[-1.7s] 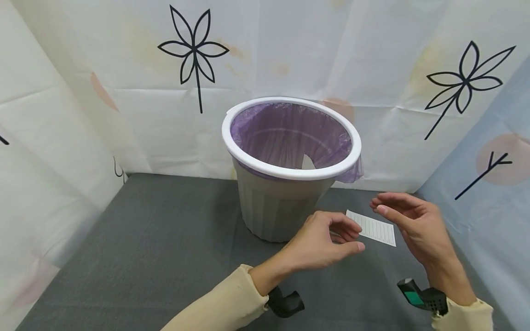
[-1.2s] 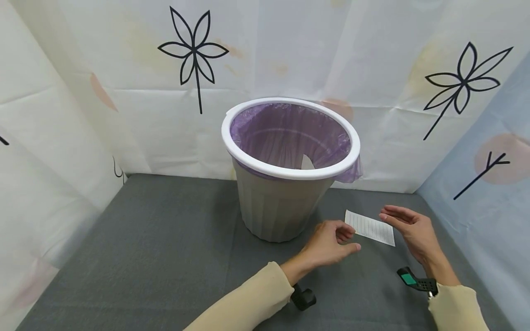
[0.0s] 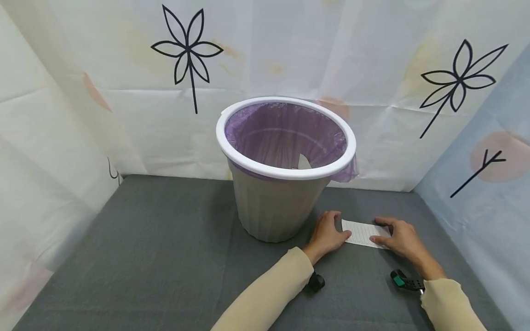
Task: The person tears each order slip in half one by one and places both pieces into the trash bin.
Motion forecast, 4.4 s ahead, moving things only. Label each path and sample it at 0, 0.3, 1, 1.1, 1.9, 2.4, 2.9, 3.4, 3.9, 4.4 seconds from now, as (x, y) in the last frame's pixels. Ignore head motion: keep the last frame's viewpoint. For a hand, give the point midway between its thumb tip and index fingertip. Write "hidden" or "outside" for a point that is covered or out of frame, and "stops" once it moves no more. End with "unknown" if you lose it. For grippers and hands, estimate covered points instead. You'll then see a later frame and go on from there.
white lined order slip: (365, 234) (363, 241) (360, 248) (360, 249) (340, 246) (305, 238) (287, 229) (288, 227) (286, 231) (288, 236)
left hand: (345, 224) (348, 229) (347, 239) (349, 238) (328, 237) (294, 226) (275, 218) (276, 215) (281, 219) (286, 224)
right hand: (374, 230) (366, 237) (366, 240) (366, 239) (351, 233) (322, 228) (307, 220) (305, 218) (299, 222) (293, 224)

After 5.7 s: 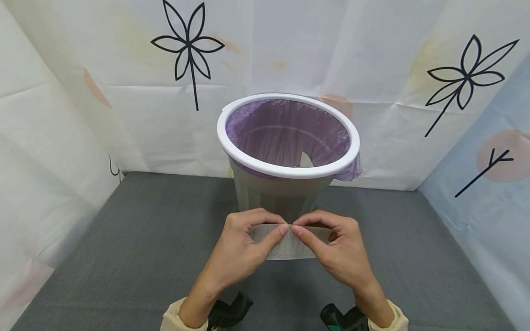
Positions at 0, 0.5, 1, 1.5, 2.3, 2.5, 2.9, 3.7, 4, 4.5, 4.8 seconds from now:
white lined order slip: (290, 244) (286, 245) (286, 245) (285, 245) (281, 240) (279, 238) (279, 232) hidden hidden hidden hidden
half of white lined order slip: hidden hidden hidden hidden hidden hidden hidden (252, 225) (240, 224) (210, 165) (211, 99)
half of white lined order slip: hidden hidden hidden hidden hidden hidden hidden (317, 239) (330, 232) (374, 171) (393, 116)
left hand: (287, 230) (283, 226) (283, 224) (283, 224) (277, 217) (273, 214) (266, 209) (255, 204) (244, 198) (218, 129) (220, 62)
right hand: (294, 231) (292, 231) (292, 231) (293, 229) (295, 228) (296, 228) (297, 230) (313, 224) (329, 213) (381, 144) (403, 80)

